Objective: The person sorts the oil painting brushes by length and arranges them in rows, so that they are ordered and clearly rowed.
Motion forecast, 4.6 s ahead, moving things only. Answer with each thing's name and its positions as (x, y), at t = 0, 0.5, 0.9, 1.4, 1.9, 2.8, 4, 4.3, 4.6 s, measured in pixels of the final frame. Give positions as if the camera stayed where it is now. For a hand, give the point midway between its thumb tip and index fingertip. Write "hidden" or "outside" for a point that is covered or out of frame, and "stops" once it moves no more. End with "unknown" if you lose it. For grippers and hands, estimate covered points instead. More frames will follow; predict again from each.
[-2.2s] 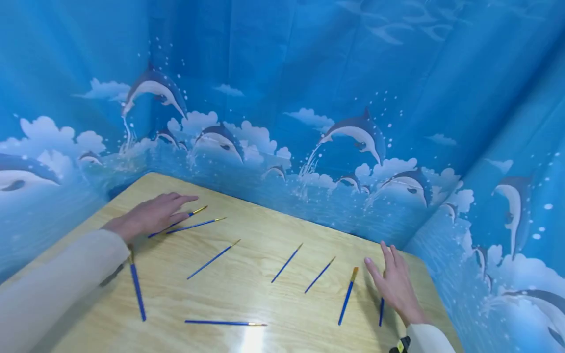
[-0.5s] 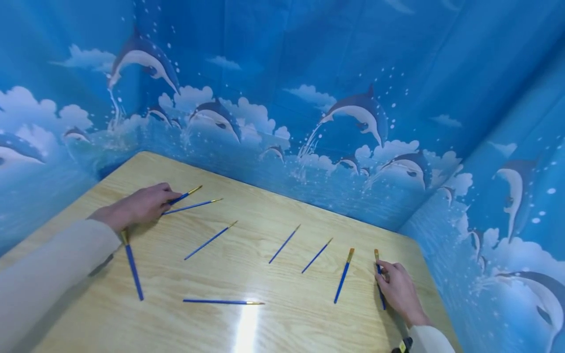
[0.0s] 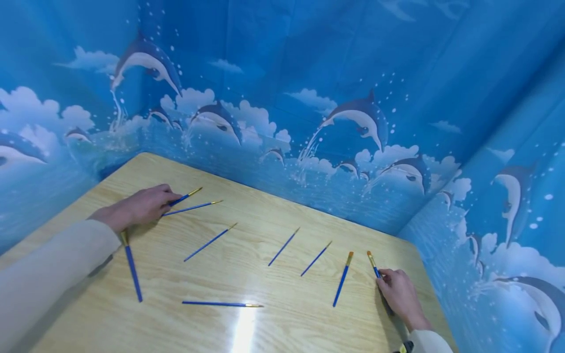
blue medium flat paintbrush: (380, 277) (380, 276) (380, 276) (380, 274) (374, 271) (344, 265) (278, 251) (260, 253) (251, 255)
right hand: (378, 275) (380, 278) (381, 278) (380, 274) (373, 271) (343, 256) (277, 245) (260, 245) (250, 247)

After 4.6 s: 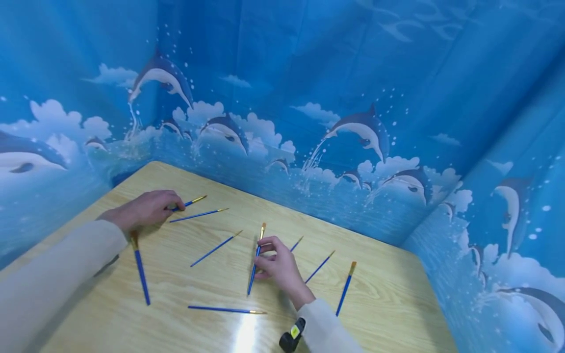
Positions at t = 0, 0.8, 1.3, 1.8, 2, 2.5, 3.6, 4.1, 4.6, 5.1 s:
right hand: (255, 252) (251, 253) (251, 253) (261, 250) (270, 250) (293, 254) (321, 260) stops

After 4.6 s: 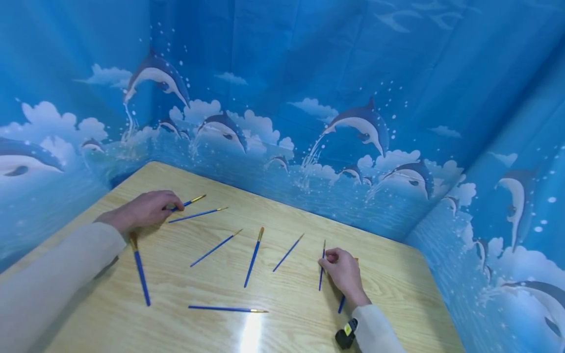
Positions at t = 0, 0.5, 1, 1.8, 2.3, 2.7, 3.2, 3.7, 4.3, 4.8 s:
blue thin paintbrush: (322, 265) (324, 263) (323, 261) (322, 256) (323, 256) (323, 255) (325, 254) (327, 250) (307, 242) (294, 229)
right hand: (323, 257) (322, 260) (323, 259) (324, 258) (324, 257) (323, 256) (325, 254) (323, 246) (305, 235) (292, 226)

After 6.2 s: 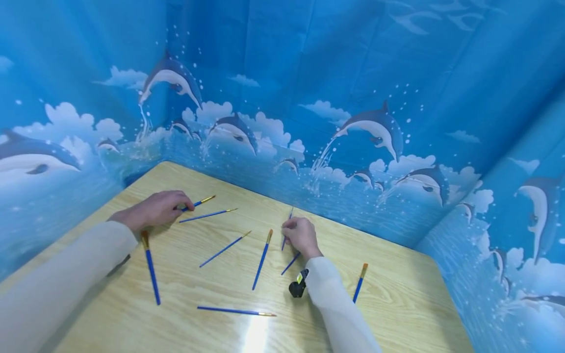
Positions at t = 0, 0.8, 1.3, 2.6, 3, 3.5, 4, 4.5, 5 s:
right hand: (282, 229) (282, 230) (287, 225) (352, 259) (358, 272) (358, 277) (357, 279) stops

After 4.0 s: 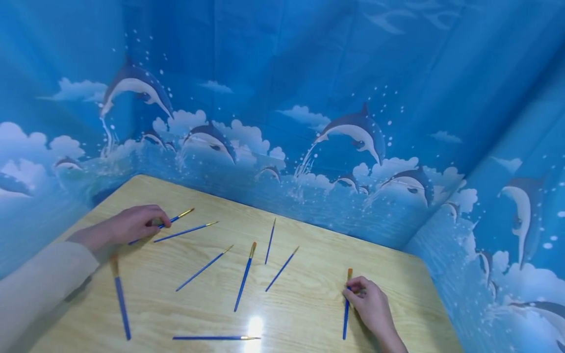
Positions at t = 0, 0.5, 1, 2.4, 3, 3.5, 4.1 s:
blue wide flat paintbrush: (347, 304) (351, 305) (351, 304) (352, 299) (343, 299) (318, 297) (293, 314)
right hand: (345, 288) (345, 289) (344, 290) (345, 292) (337, 285) (313, 284) (289, 300)

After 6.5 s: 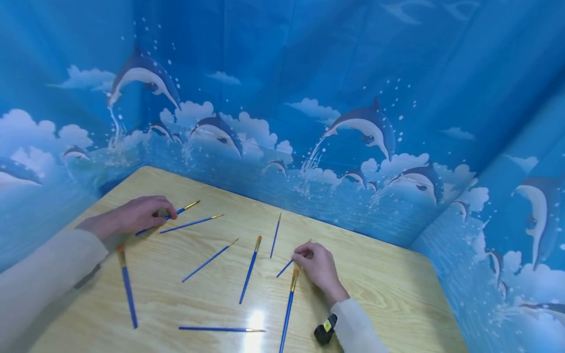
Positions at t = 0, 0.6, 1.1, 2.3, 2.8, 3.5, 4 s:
blue thin paintbrush: (294, 259) (313, 249) (314, 249) (321, 253) (321, 250) (307, 241) (289, 240)
right hand: (293, 255) (317, 242) (308, 249) (323, 255) (317, 247) (304, 236) (287, 234)

